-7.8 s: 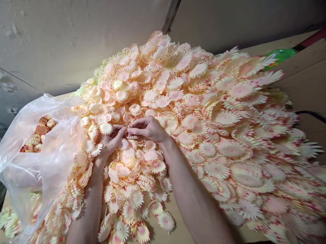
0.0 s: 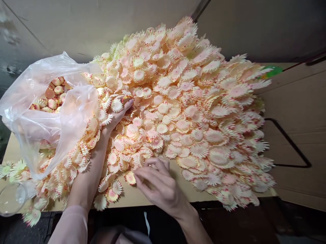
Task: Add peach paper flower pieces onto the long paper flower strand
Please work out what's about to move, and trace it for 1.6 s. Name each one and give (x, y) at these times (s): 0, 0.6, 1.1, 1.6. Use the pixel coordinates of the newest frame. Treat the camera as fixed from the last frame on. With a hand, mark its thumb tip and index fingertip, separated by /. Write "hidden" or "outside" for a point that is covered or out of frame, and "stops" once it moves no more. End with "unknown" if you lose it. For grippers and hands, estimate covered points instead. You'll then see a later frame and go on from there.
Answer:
red-tipped yellow paper flower stack: (131, 178) (130, 170) (131, 202) (150, 162)
right hand: (139, 174)/(132, 171) (138, 176)/(129, 171) (140, 206)/(134, 200) (153, 172)/(148, 166)

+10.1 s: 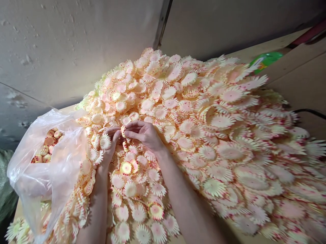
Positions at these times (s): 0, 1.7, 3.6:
left hand: (120, 132)/(119, 130) (121, 131)/(119, 125) (127, 134)/(127, 129)

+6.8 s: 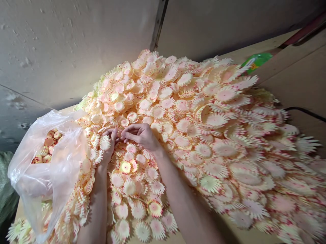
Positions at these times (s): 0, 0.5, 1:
right hand: (123, 136)/(123, 134) (124, 135)/(126, 131) (150, 117)/(148, 122)

